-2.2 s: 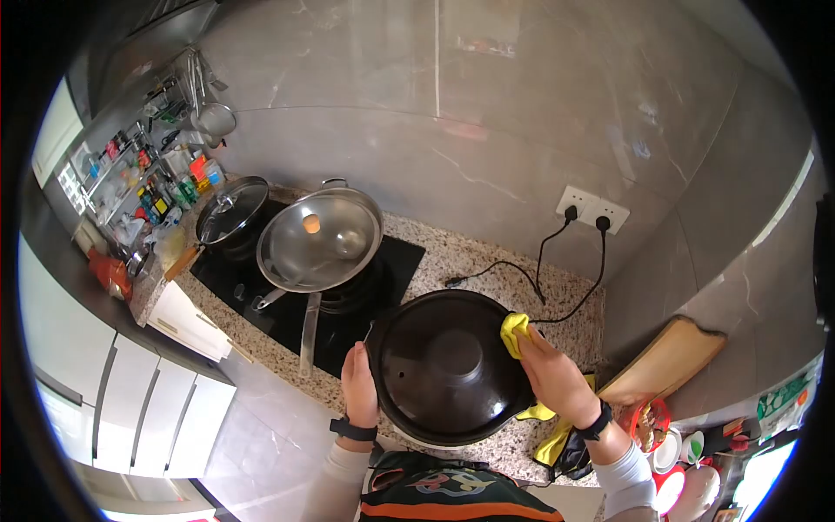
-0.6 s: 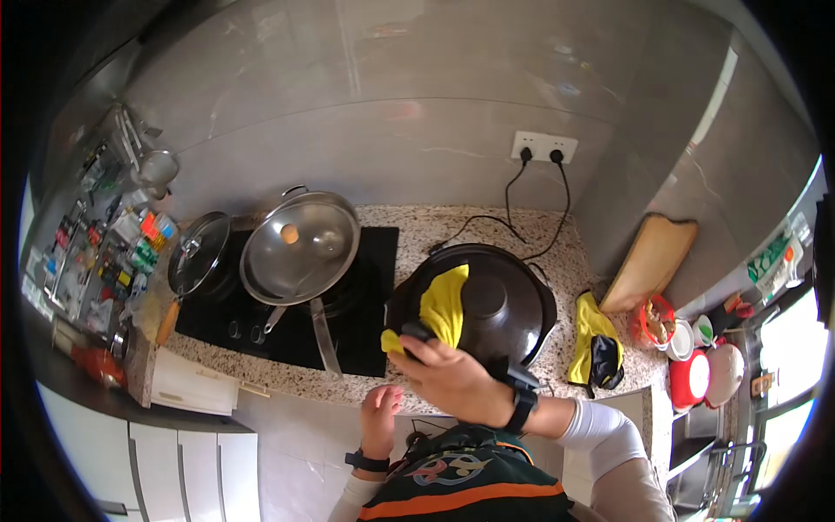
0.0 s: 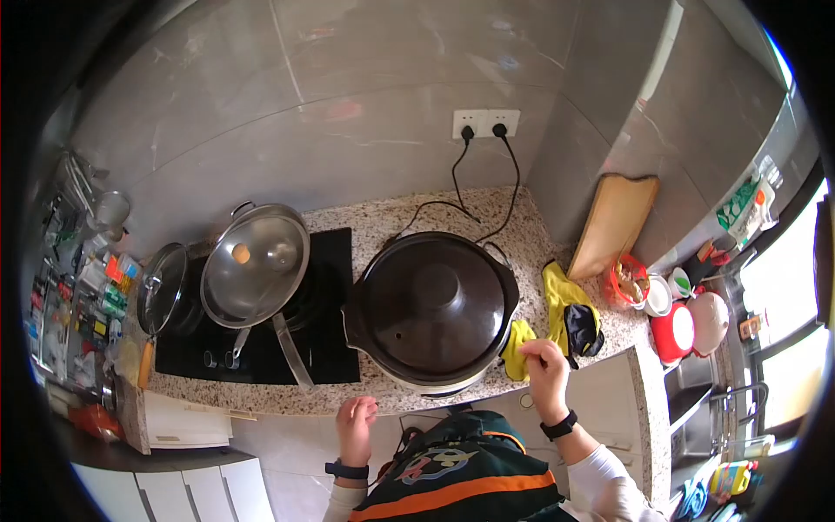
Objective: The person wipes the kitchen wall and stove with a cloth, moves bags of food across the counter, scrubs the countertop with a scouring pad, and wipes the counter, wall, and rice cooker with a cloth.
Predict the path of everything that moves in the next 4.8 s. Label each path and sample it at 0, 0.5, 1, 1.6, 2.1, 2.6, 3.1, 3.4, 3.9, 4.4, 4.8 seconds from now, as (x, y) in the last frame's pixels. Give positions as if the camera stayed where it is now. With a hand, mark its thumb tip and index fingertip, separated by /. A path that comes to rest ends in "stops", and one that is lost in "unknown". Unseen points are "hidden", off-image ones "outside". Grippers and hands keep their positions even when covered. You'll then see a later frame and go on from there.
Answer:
yellow and black cloth: (518, 350) (468, 395) (521, 332) (592, 318) (638, 298) (613, 305) stops
yellow and black cloth: (571, 315) (571, 315) (571, 315) (571, 315) (571, 315) (550, 293) (512, 218) (481, 222) (405, 246) (482, 203) (511, 246)
rice cooker with dark lid: (432, 313) (432, 313) (432, 313) (436, 311) (433, 314) (437, 311) (426, 322) (422, 324) (425, 327) (422, 333) (424, 327)
left hand: (362, 398)/(368, 396) (372, 397)/(376, 395) (369, 405)/(374, 402) (359, 356)/(349, 340) (354, 345)/(354, 330) (397, 349)/(365, 328) (359, 350)/(353, 344) (345, 356)/(342, 350) (343, 354)/(345, 348) (365, 366)/(345, 352) (354, 357)/(349, 343)
right hand: (532, 353)/(525, 348) (484, 404)/(478, 398) (506, 339)/(510, 327) (625, 310)/(632, 289) (635, 312)/(639, 300) (527, 318)/(522, 299) (496, 211)/(503, 202) (458, 235)/(457, 214) (415, 259)/(393, 254) (483, 219)/(471, 206) (501, 274)/(494, 258)

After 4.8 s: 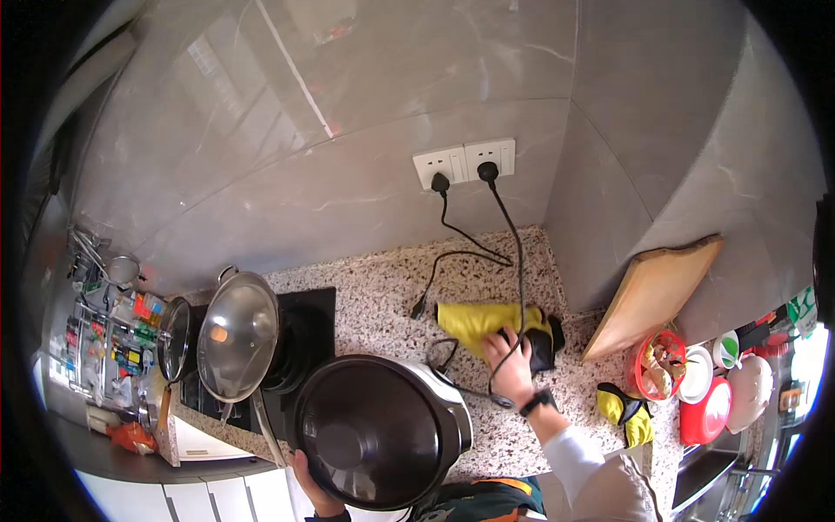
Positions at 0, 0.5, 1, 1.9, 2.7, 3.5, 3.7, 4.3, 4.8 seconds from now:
yellow and black cloth: (502, 333) (542, 328) (447, 153) (525, 161) (246, 142) (362, 33) (483, 100) (505, 243) (480, 151)
right hand: (493, 358)/(486, 338) (576, 313)/(580, 297) (438, 161)/(431, 149) (556, 113)/(563, 101) (235, 168)/(205, 154) (415, 37)/(404, 25) (524, 83)/(531, 56) (522, 247)/(528, 243) (450, 166)/(440, 147)

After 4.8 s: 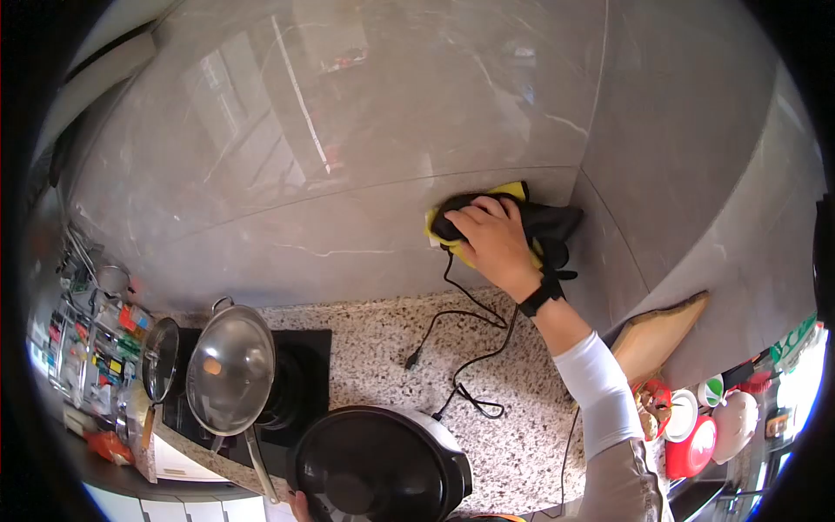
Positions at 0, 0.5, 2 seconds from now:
yellow and black cloth: (498, 224) (519, 295) (533, 397)
rice cooker with dark lid: (380, 466) (380, 469) (423, 392)
left hand: (296, 495)/(301, 484) (298, 493)/(303, 480) (392, 446)/(414, 431)
right hand: (465, 232)/(458, 213) (523, 273)/(527, 259) (521, 378)/(524, 363)

